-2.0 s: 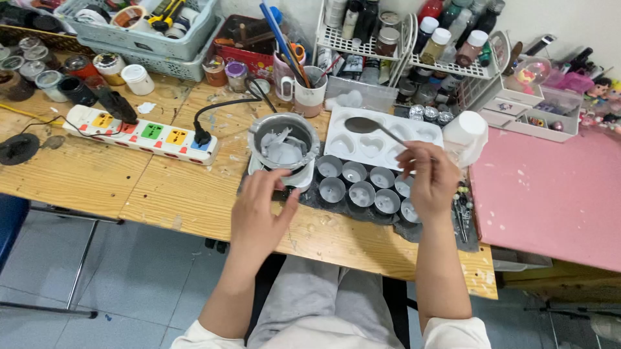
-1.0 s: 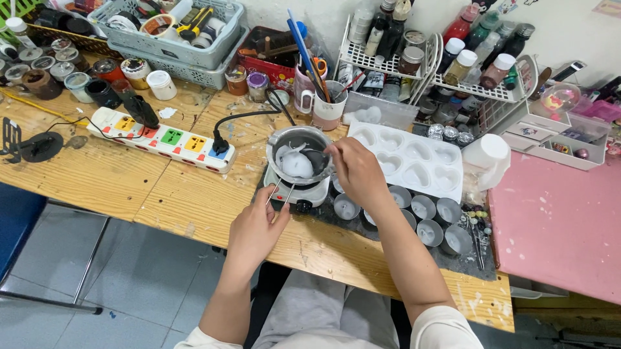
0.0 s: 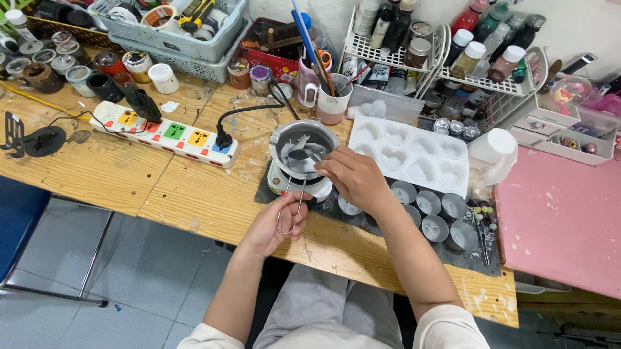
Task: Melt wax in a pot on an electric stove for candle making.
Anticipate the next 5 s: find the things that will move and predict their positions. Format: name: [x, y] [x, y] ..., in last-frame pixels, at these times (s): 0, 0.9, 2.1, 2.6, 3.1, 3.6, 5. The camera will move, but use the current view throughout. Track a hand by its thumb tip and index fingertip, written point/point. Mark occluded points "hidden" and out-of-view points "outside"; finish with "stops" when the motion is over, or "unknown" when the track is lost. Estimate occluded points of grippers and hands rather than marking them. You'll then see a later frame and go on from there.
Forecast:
right hand: [320, 172]/[320, 167] [327, 160]/[329, 155] [324, 168]/[318, 156] [323, 162]/[326, 159] [321, 172]/[319, 164] [320, 171]/[318, 163] [317, 181]/[310, 170]

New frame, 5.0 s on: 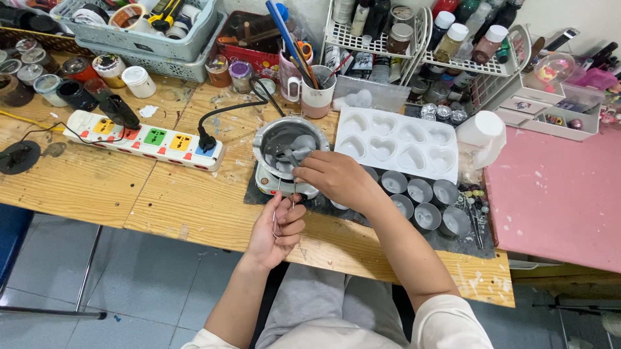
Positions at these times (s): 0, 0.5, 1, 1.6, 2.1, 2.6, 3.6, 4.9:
metal spoon: [294, 161] [299, 154] [294, 161] [302, 153] [308, 150] [306, 150] [313, 148] [312, 150]
right hand: [305, 182]/[296, 172] [306, 170]/[308, 164] [304, 180]/[298, 171] [307, 170]/[304, 160] [313, 162]/[311, 152] [316, 156]/[314, 148] [316, 153]/[318, 148] [315, 154]/[318, 150]

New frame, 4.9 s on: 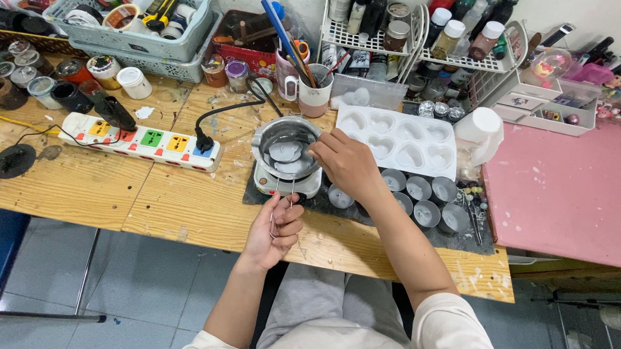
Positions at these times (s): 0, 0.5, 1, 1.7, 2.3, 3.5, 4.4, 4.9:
metal spoon: [309, 149] [319, 144] [311, 149] [308, 158] [317, 146] stops
right hand: [311, 153]/[315, 149] [330, 134]/[327, 140] [320, 147]/[319, 147] [315, 161]/[320, 157] [328, 133]/[326, 141] [336, 125]/[331, 141] [337, 130]/[330, 142] [334, 135]/[327, 143]

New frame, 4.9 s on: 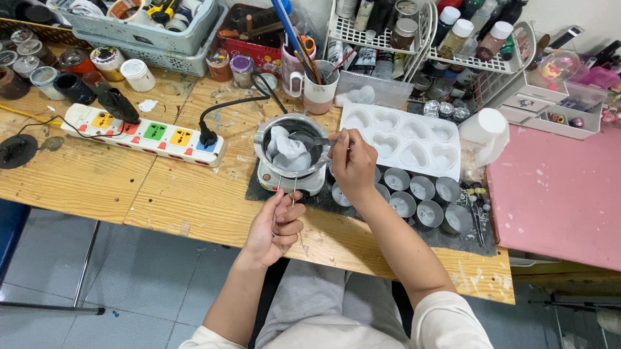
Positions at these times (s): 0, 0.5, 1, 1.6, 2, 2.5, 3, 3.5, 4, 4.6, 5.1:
metal spoon: [324, 142] [317, 154] [307, 158] [315, 153] [311, 150] [306, 152] [309, 149] [307, 150] [311, 149] [315, 145] [323, 139]
left hand: [281, 191]/[295, 199] [281, 190]/[295, 199] [281, 190]/[295, 199] [281, 190]/[296, 199] [281, 190]/[295, 199] [282, 191]/[297, 199] [286, 194]/[300, 196] [270, 214]/[258, 183] [243, 182]/[236, 172] stops
right hand: [341, 133]/[334, 141] [329, 149]/[324, 152] [311, 168]/[312, 161] [323, 159]/[324, 153] [318, 156]/[321, 156] [316, 154]/[316, 152] [315, 157]/[318, 155] [316, 160]/[316, 156] [316, 156]/[318, 152] [319, 153]/[324, 151] [337, 137]/[335, 139]

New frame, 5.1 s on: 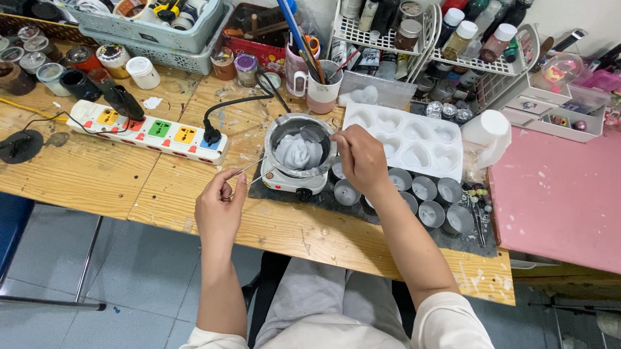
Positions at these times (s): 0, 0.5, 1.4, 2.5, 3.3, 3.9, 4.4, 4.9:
metal spoon: [324, 138] [322, 141] [320, 153] [309, 150] [315, 148] [323, 145] [312, 146] [307, 155]
left hand: [246, 178]/[239, 173] [246, 178]/[240, 173] [247, 179]/[241, 174] [247, 180]/[241, 173] [248, 180]/[241, 171] [248, 179]/[240, 171] [250, 181]/[242, 173] [257, 190]/[246, 186]
right hand: [338, 136]/[336, 137] [327, 140]/[329, 141] [338, 146]/[335, 152] [313, 155]/[313, 152] [319, 153]/[317, 145] [341, 135]/[336, 135] [316, 153]/[316, 147] [315, 168]/[315, 161]

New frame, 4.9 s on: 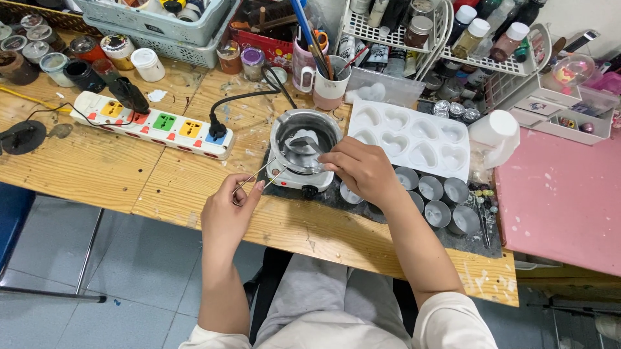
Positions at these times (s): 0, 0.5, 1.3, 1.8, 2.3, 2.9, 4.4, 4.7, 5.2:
metal spoon: [314, 152] [320, 146] [337, 140] [331, 141] [318, 162] [325, 141] [319, 145] [326, 144] [328, 142]
left hand: [262, 186]/[250, 182] [283, 205]/[269, 205] [287, 207]/[277, 205] stops
right hand: [322, 166]/[322, 159] [323, 158]/[327, 154] [355, 121]/[347, 134] [360, 135]/[348, 143] [330, 164]/[330, 165] [340, 145]/[340, 145] [326, 147]/[324, 143] [335, 148]/[333, 145] [335, 144]/[338, 144]

